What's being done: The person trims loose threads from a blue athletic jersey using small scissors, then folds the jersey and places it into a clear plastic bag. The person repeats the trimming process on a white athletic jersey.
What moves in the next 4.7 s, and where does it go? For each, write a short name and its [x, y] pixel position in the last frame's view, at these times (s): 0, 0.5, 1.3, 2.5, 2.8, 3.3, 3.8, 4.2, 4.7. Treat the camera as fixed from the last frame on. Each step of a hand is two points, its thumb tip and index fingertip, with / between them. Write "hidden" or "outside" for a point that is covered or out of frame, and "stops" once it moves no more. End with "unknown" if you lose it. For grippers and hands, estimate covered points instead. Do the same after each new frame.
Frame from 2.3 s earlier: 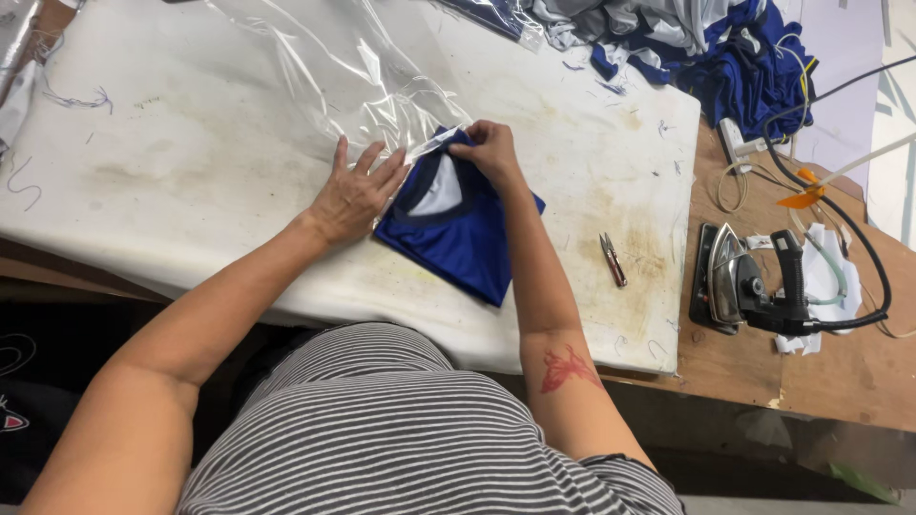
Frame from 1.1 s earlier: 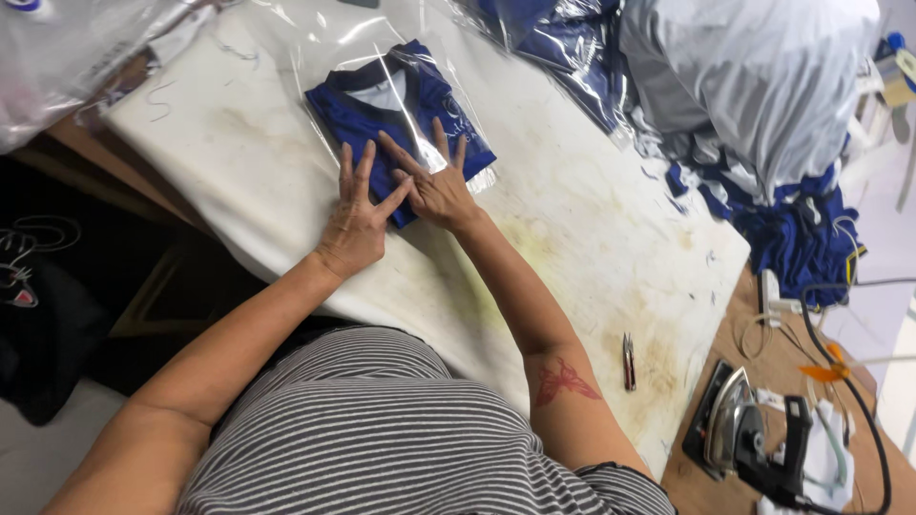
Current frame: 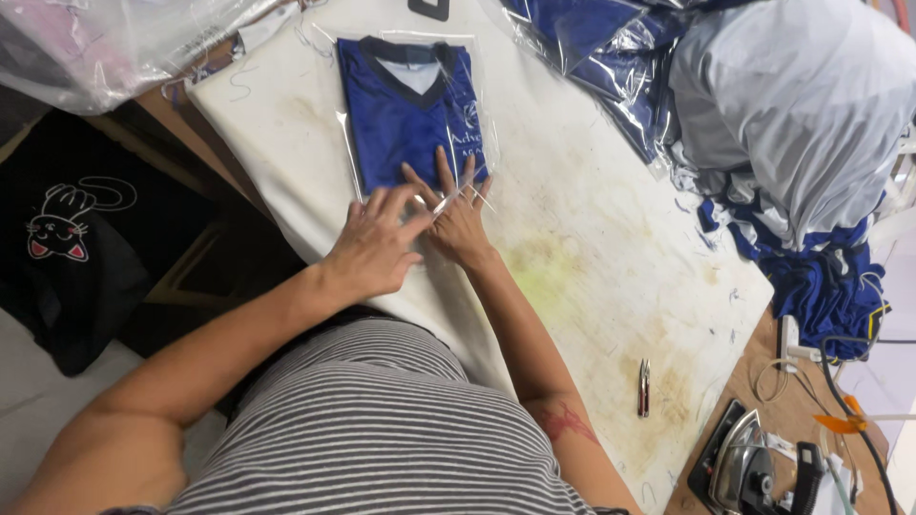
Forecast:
folded blue jersey: [412, 117] [410, 109] [411, 140] [428, 167] [428, 167] [428, 167] [443, 159] [447, 159] [457, 153]
clear plastic bag: [412, 126] [416, 146] [414, 173] [424, 199] [421, 194] [420, 164] [443, 159] [447, 161] [453, 157]
left hand: [404, 267]/[427, 228] [404, 164]/[415, 106] [442, 147]/[452, 106] [325, 201]/[371, 191] [332, 236]/[350, 235] [336, 177]/[340, 182] [346, 134]/[329, 145] [386, 158]/[364, 159] [469, 148]/[479, 106]
right hand: [406, 208]/[398, 172] [424, 253]/[422, 211] [449, 187]/[461, 149] [551, 424]/[547, 414] [510, 248]/[490, 222] [482, 236]/[477, 230] [503, 204]/[495, 222] [511, 209]/[504, 225] [474, 150]/[491, 114]

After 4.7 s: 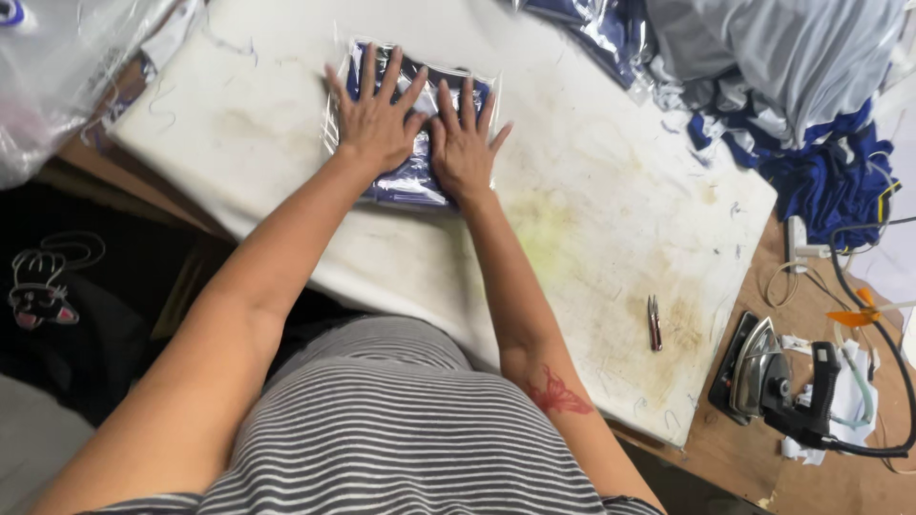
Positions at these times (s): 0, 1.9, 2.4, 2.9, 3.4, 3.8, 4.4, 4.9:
small thread scissors: [654, 323] hidden [653, 325] [663, 291] [613, 279] [577, 270] [528, 258] [561, 253]
white jersey with navy trim: hidden hidden hidden [538, 249] [522, 231] [518, 224] [513, 213] [494, 228]
right hand: [435, 114]/[445, 70] [641, 298]/[685, 301] [632, 333]/[642, 328] [624, 263]/[635, 245] [638, 158]/[646, 173] unknown

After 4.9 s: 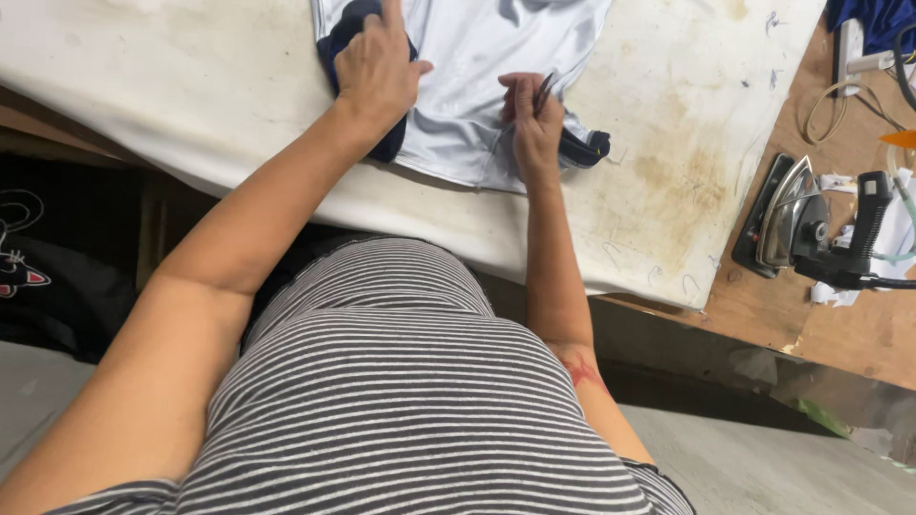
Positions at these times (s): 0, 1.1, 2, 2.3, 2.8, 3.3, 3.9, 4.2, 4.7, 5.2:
small thread scissors: [542, 93] [467, 63] [469, 55] [607, 94] [514, 194] [495, 174] [470, 123] [496, 52] [453, 103] [448, 97]
white jersey with navy trim: [465, 86] [485, 40] [486, 36] [474, 57] [419, 69] [396, 72] [411, 43] [416, 32] [434, 20] [434, 16]
left hand: [421, 61]/outside [445, 57]/[450, 36] [449, 60]/[456, 37] outside [295, 51]/[308, 29] [448, 202]/[449, 170] [419, 129]/[418, 92] [398, 139]/[445, 137] [394, 117]/[441, 73] [400, 118]/[448, 77]
right hand: [525, 82]/[504, 89] [480, 66]/[468, 101] [484, 52]/[465, 86] [583, 92]/[598, 102] [511, 197]/[506, 181] [464, 190]/[473, 181] [438, 117]/[444, 108] [462, 90]/[468, 97] [470, 106]/[470, 144] [466, 93]/[460, 136]

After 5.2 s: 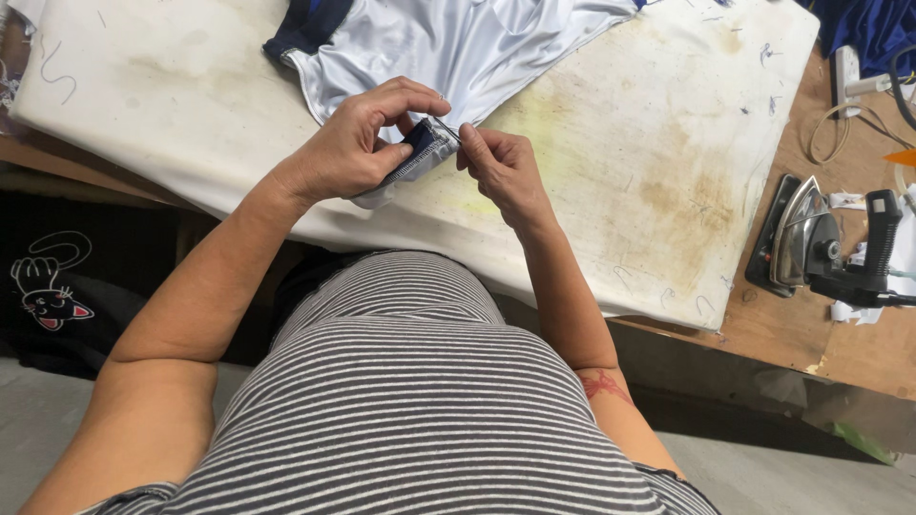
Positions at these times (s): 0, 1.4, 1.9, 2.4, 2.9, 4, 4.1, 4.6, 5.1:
small thread scissors: [449, 132] [489, 124] [461, 122] [463, 120] [464, 118] [570, 90] [582, 83] [583, 93] [608, 111]
white jersey with navy trim: [437, 60] [428, 57] [425, 59] [429, 60] [429, 60] [422, 72] [422, 72] [433, 35] [440, 4]
left hand: [405, 153]/[447, 115] [446, 121]/[444, 114] [451, 122]/[450, 118] [452, 120]/[457, 115] [452, 122]/[459, 118] [246, 33]/outside [239, 63]/[192, 10] [225, 74]/[220, 52] [346, 143]/[354, 126]
right hand: [466, 128]/[462, 167] [498, 124]/[485, 133] [470, 132]/[462, 149] [465, 134]/[459, 136] [459, 127]/[463, 125] [554, 88]/[551, 96] [572, 76]/[569, 71] [565, 91]/[572, 87] [604, 111]/[605, 105]

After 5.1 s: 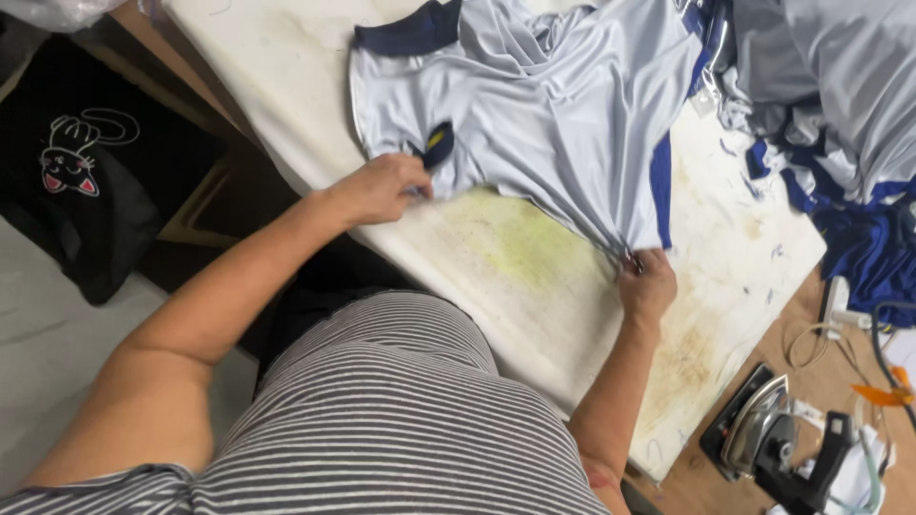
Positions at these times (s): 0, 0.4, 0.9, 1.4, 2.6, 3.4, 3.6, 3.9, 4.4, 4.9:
small thread scissors: [633, 262] [558, 201] outside outside [387, 93] [389, 91] [400, 87] [440, 88] [448, 81] [419, 106]
white jersey with navy trim: [537, 122] [529, 113] [492, 42] [504, 65] [495, 70] [488, 74] [506, 81] [521, 87] [515, 82] [514, 79]
left hand: [410, 190]/[423, 181] [369, 66]/[352, 52] [348, 7]/outside [366, 31]/[362, 24] [337, 81]/[366, 50] [333, 90]/[362, 45] [354, 101]/[375, 28] [382, 111]/[381, 17] [392, 96]/[393, 88] [388, 89]/[377, 60]
right hand: [630, 260]/[633, 256] [549, 192]/[546, 181] [365, 11]/outside [399, 19]/[402, 20] [385, 99]/[396, 121] [384, 102]/[394, 118] [372, 104]/[382, 89] [406, 100]/[406, 94] [430, 75]/[434, 80] [418, 109]/[427, 130]

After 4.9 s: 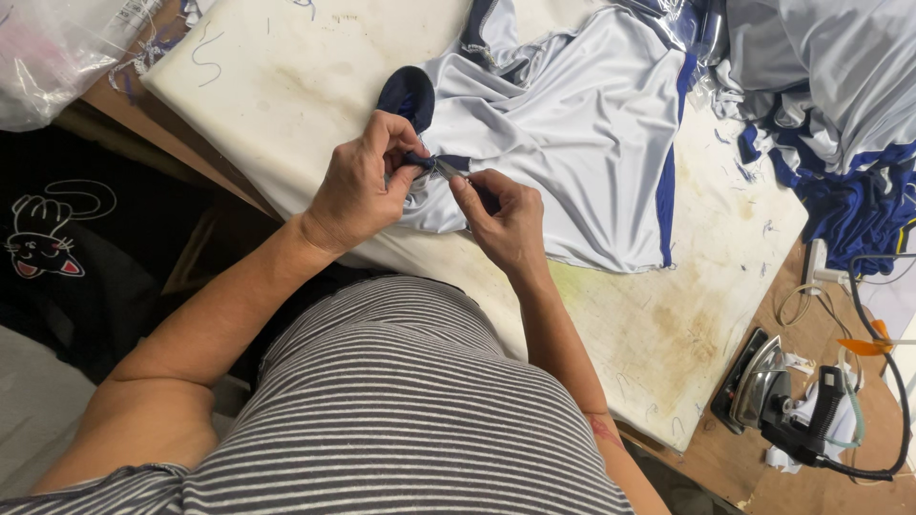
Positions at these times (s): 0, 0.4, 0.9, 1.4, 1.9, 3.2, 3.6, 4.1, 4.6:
small thread scissors: [451, 172] [447, 171] [650, 233] [681, 284] [608, 297] [588, 296] [541, 337] [530, 319] [526, 316]
white jersey with navy trim: [558, 146] [559, 145] [521, 152] [510, 159] [478, 164] [437, 178] [435, 187] stops
left hand: [419, 162]/[409, 138] [419, 159]/[406, 130] [243, 63]/[236, 41] [343, 172]/[365, 166] [473, 240]/[488, 235] [524, 315]/[534, 312] [513, 308]/[542, 302] stops
right hand: [453, 179]/[460, 192] [453, 178]/[456, 191] [634, 217]/[665, 230] [682, 271]/[680, 273] [601, 293]/[607, 296] [571, 298]/[570, 303] [542, 337]/[543, 348] [530, 321]/[530, 335] [529, 322]/[529, 335]

